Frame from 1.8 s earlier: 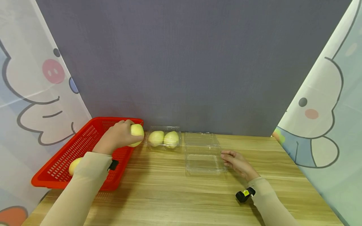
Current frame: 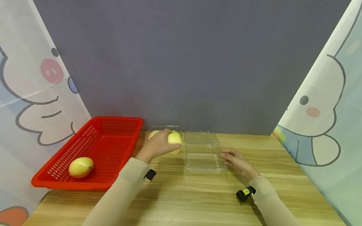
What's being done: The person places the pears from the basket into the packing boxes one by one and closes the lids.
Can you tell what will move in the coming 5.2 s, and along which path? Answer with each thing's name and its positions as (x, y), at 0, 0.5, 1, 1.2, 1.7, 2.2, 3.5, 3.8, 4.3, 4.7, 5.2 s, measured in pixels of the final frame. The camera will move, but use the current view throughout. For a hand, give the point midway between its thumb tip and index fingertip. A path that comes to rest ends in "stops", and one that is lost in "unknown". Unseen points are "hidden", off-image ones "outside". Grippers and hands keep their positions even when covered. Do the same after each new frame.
yellow pear: (174, 141) (182, 145) (191, 147) (193, 148) (202, 152) (206, 154) (211, 158) (212, 158) stops
left hand: (175, 141) (184, 143) (193, 145) (196, 146) (205, 151) (210, 151) (214, 158) stops

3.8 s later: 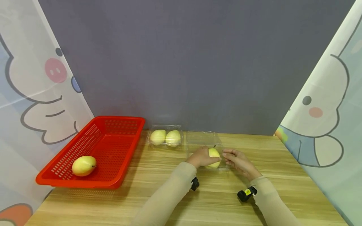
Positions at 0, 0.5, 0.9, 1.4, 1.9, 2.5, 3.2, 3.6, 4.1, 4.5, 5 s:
left hand: (215, 157) (214, 158) (215, 160) (215, 158) (213, 155) (210, 151) (207, 148) (202, 146) (192, 143) (180, 140) (167, 135)

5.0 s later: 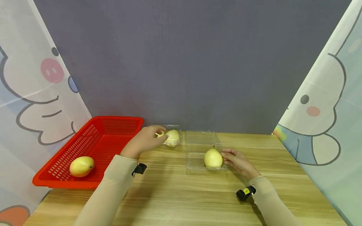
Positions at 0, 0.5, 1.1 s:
left hand: (166, 135) (154, 132) (132, 131)

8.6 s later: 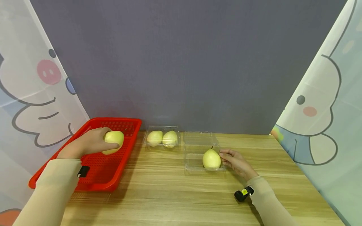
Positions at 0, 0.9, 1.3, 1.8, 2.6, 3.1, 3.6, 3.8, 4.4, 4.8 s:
yellow pear: (113, 142) (135, 143) (145, 143) (154, 141) (171, 144) (180, 146) (184, 147) (187, 147) (191, 148) (193, 149)
left hand: (111, 143) (132, 145) (143, 145) (153, 143) (171, 146) (180, 148) (186, 148) (188, 148) (194, 148) (195, 147)

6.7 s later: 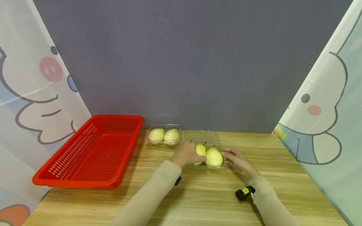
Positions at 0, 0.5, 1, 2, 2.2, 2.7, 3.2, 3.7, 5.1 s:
left hand: (201, 156) (201, 156) (201, 156) (200, 153) (200, 155) (193, 152) (187, 149) (185, 152) (186, 154)

